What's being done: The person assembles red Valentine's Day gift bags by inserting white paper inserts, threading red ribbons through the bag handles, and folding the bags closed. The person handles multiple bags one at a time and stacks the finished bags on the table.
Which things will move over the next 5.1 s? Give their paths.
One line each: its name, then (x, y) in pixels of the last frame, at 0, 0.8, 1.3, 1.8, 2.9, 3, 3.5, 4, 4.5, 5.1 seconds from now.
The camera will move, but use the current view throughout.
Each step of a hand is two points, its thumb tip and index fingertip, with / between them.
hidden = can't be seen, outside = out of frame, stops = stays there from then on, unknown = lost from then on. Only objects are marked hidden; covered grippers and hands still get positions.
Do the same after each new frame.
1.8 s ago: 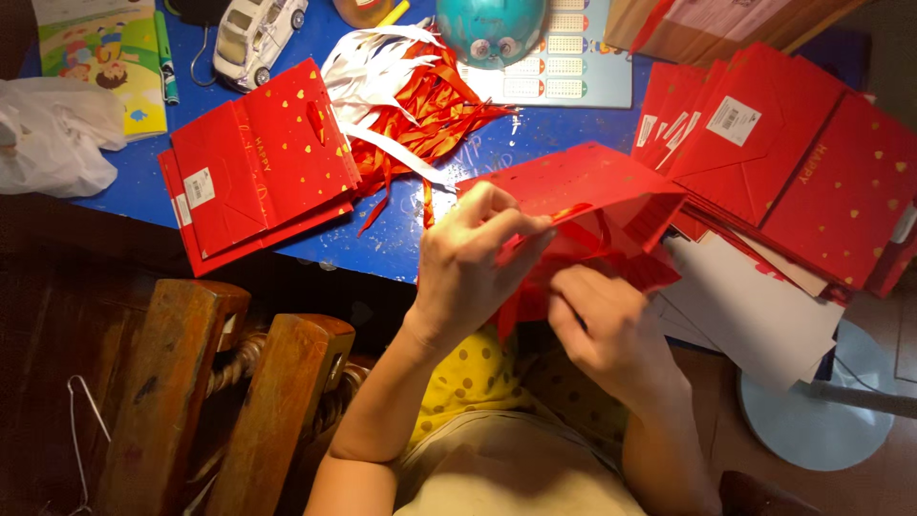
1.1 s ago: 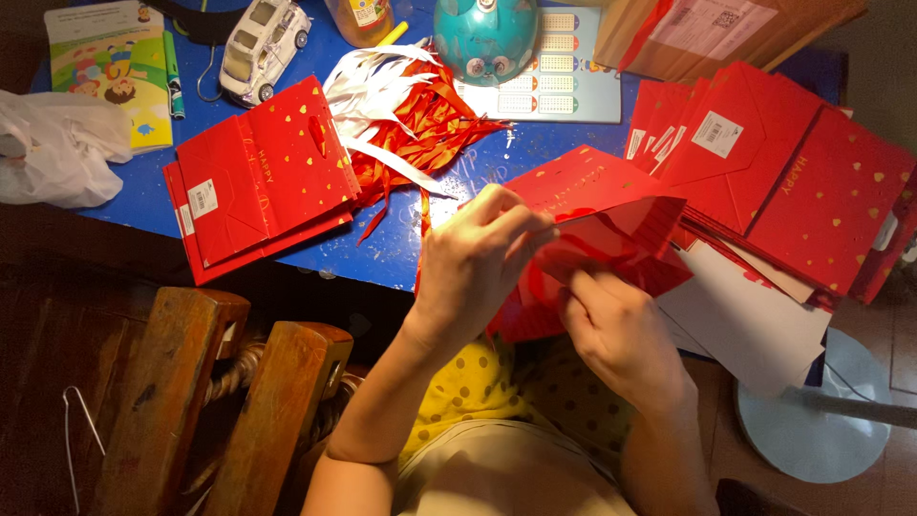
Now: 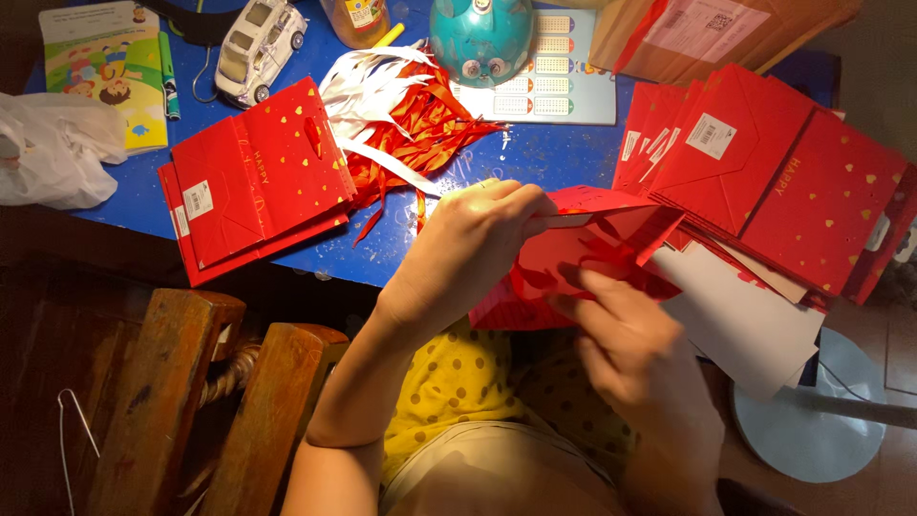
red Valentine's gift bag: (576, 255) (557, 229) (573, 213) (550, 245) (540, 209) (477, 183) (239, 158) (249, 185) stops
left hand: (547, 220)/(543, 215) (508, 231)/(521, 206) (501, 235)/(425, 173) (516, 279)/(530, 245) (567, 325)/(551, 269) (546, 309)/(531, 266) (402, 234)/(376, 196) (450, 252)/(427, 204) (573, 283)/(594, 226) (664, 261)/(703, 225)
right hand: (585, 333)/(569, 298) (622, 242)/(627, 224) (704, 229)/(694, 235) (646, 259)/(643, 260) (656, 247)/(663, 231) (599, 219)/(608, 200) (388, 169)/(375, 148) (436, 217)/(422, 206) (588, 244)/(584, 216) (702, 271)/(721, 247)

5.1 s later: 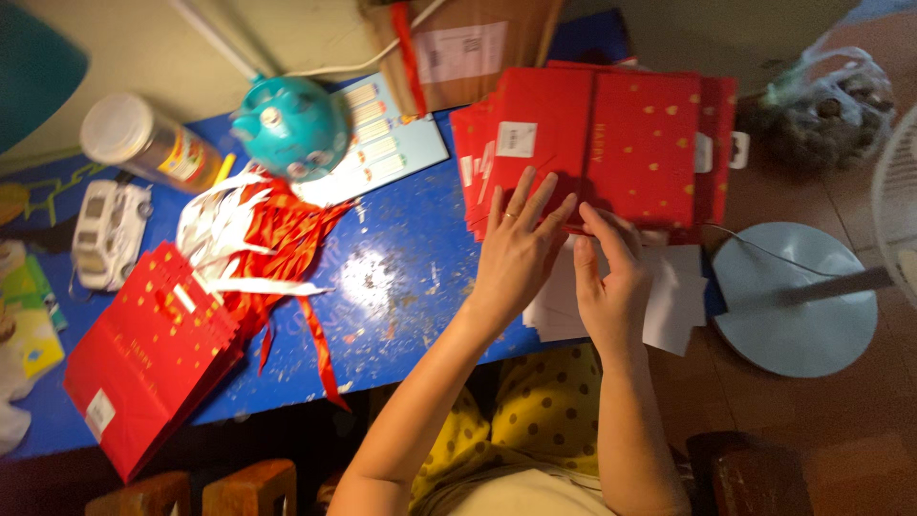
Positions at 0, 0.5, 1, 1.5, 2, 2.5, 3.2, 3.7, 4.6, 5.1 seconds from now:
red Valentine's gift bag: (595, 148) (595, 148) (589, 149) (550, 174) (510, 166) (462, 170) (411, 188) (399, 221) (421, 265) (410, 241)
white paper insert: (659, 294) (659, 294) (659, 294) (659, 294) (659, 294) (659, 294) (659, 294) (659, 294) (612, 253) (468, 192)
left hand: (559, 238)/(570, 195) (620, 242)/(634, 215) (622, 218)/(623, 190) (589, 238)/(591, 208) (532, 246)/(533, 215) (415, 172)/(412, 161) (330, 152)/(327, 133) (338, 255)/(312, 180) (360, 302)/(338, 224) (373, 271)/(347, 197)
right hand: (581, 236)/(587, 209) (640, 244)/(647, 212) (631, 243)/(674, 203) (610, 250)/(627, 211) (564, 251)/(554, 229) (452, 181)/(447, 177) (446, 243)/(452, 242) (427, 267)/(421, 253) (638, 277)/(644, 198) (619, 154)/(604, 137)

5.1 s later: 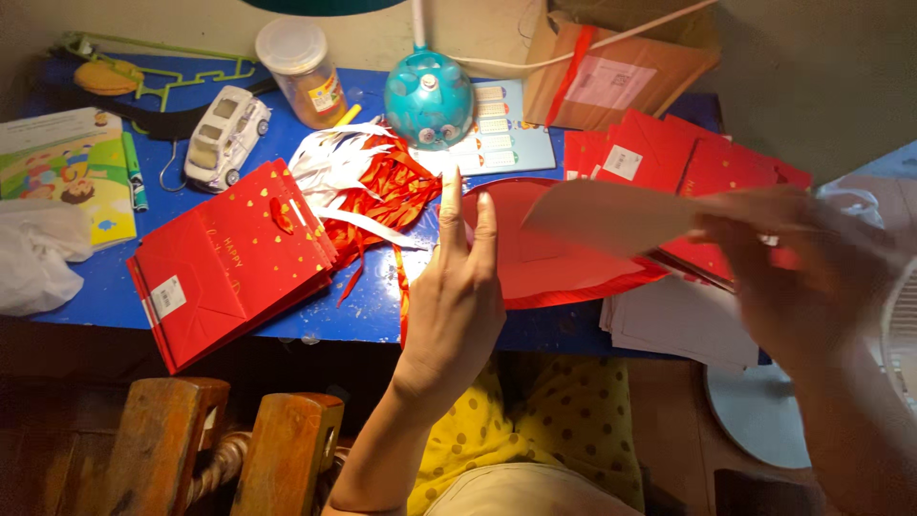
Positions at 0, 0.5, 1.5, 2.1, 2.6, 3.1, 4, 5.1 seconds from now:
red Valentine's gift bag: (545, 244) (560, 259) (539, 252) (509, 265) (506, 244) (491, 224) (480, 217) (503, 289)
left hand: (473, 262)/(478, 192) (490, 289)/(496, 206) (471, 313)/(471, 242) (456, 283)/(441, 215) (446, 267)/(427, 203) (443, 254)/(435, 218) (445, 265)/(405, 213) (481, 315)/(474, 289)
right hand: (726, 226)/(718, 210) (563, 266)/(568, 267) (519, 254)/(535, 252) (592, 308)/(581, 209) (588, 257)/(598, 197) (539, 258)/(547, 216) (524, 266)/(552, 212) (581, 243)/(552, 236)

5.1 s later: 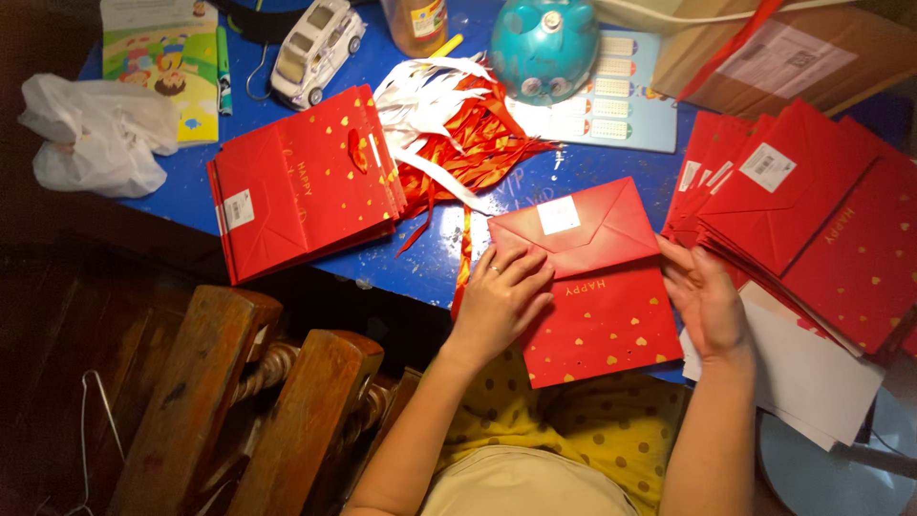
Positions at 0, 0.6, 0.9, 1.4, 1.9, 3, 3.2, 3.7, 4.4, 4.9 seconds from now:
red Valentine's gift bag: (585, 281) (568, 262) (566, 262) (566, 262) (568, 266) (562, 265) stops
red ribbon: (464, 261) (467, 227) (509, 258) (578, 331) (590, 394) (564, 350) (560, 352) (564, 353) (534, 294) (574, 316)
left hand: (548, 297)/(547, 268) (472, 236)/(461, 236) (521, 279)/(509, 271) (552, 373)/(526, 364) (553, 364)/(552, 349) (565, 359)/(544, 344) (554, 334)/(551, 330) (559, 339)/(557, 332) (471, 237)/(475, 231) (595, 293)/(602, 283)
right hand: (685, 248)/(650, 230) (548, 282)/(548, 246) (540, 281)/(520, 279) (611, 290)/(591, 290) (646, 350)/(615, 335) (571, 352)/(581, 352) (571, 353)/(580, 353) (579, 350)/(606, 336) (559, 357)/(568, 330) (579, 349)/(632, 307)

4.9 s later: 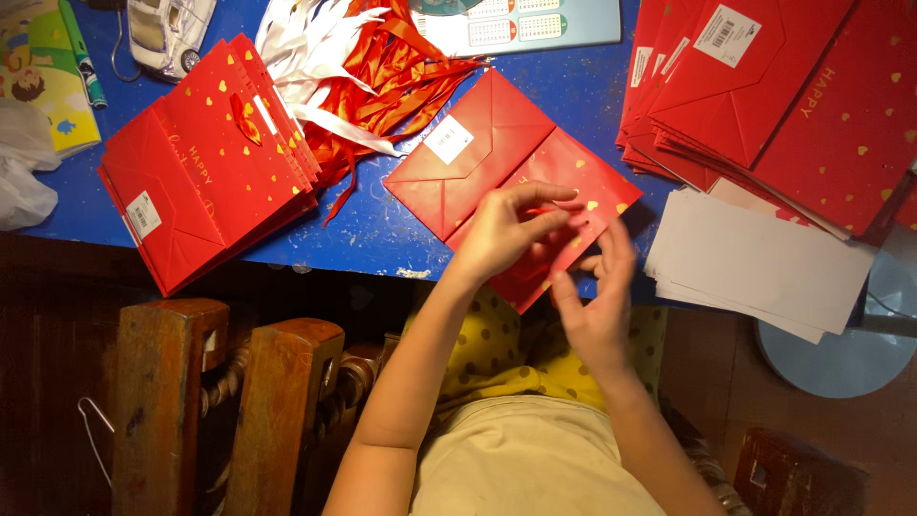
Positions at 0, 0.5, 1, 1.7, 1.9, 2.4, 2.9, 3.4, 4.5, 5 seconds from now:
red Valentine's gift bag: (513, 186) (510, 189) (509, 191) (514, 194) (513, 194) (511, 192) (519, 188) (509, 186) (522, 190) (495, 192)
red ribbon: (545, 241) (558, 267) (557, 268) (565, 237) (589, 238) (587, 237) (563, 225) (540, 193) hidden hidden
left hand: (563, 211)/(570, 199) (570, 229)/(563, 223) (572, 228)/(568, 229) (556, 215)/(566, 182) (558, 217)/(570, 199) (550, 264)/(537, 236) (544, 251)/(533, 257) (519, 217)/(513, 214) (418, 189)/(403, 170) (469, 203)/(468, 163)
right hand: (555, 275)/(605, 219) (603, 253)/(603, 220) (587, 245)/(590, 236) (667, 239)/(659, 234) (717, 249)/(714, 234) (685, 253)/(671, 250) (543, 272)/(545, 256) (579, 295)/(606, 254) (602, 237)/(602, 211) (572, 243)/(567, 221)

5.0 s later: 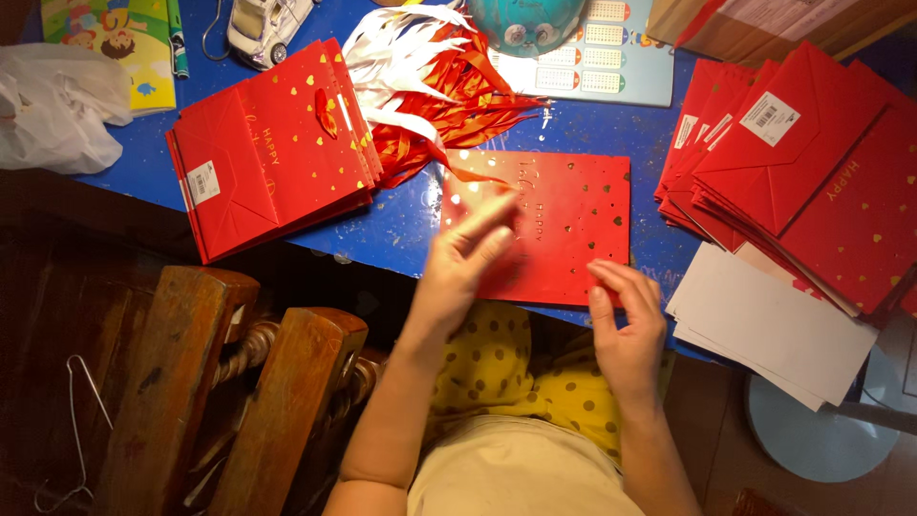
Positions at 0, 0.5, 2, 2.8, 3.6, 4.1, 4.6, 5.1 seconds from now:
red Valentine's gift bag: (536, 228) (536, 228) (515, 245) stops
red ribbon: (473, 176) (511, 207) (625, 316) (564, 296) (528, 270) (524, 257) (526, 258) (537, 270)
left hand: (506, 235)/(510, 198) (552, 279)/(570, 245) (588, 295)/(565, 249) (562, 302)/(563, 273) (464, 244)/(462, 241) (462, 219)/(464, 221) (463, 216)/(467, 214) (505, 212)/(519, 195)
right hand: (594, 288)/(593, 267) (572, 304)/(579, 285) (627, 288)/(634, 282) (580, 310)/(586, 300) (572, 308)/(571, 280) (574, 298)/(575, 283) (575, 305)/(579, 277) (583, 322)/(566, 305)

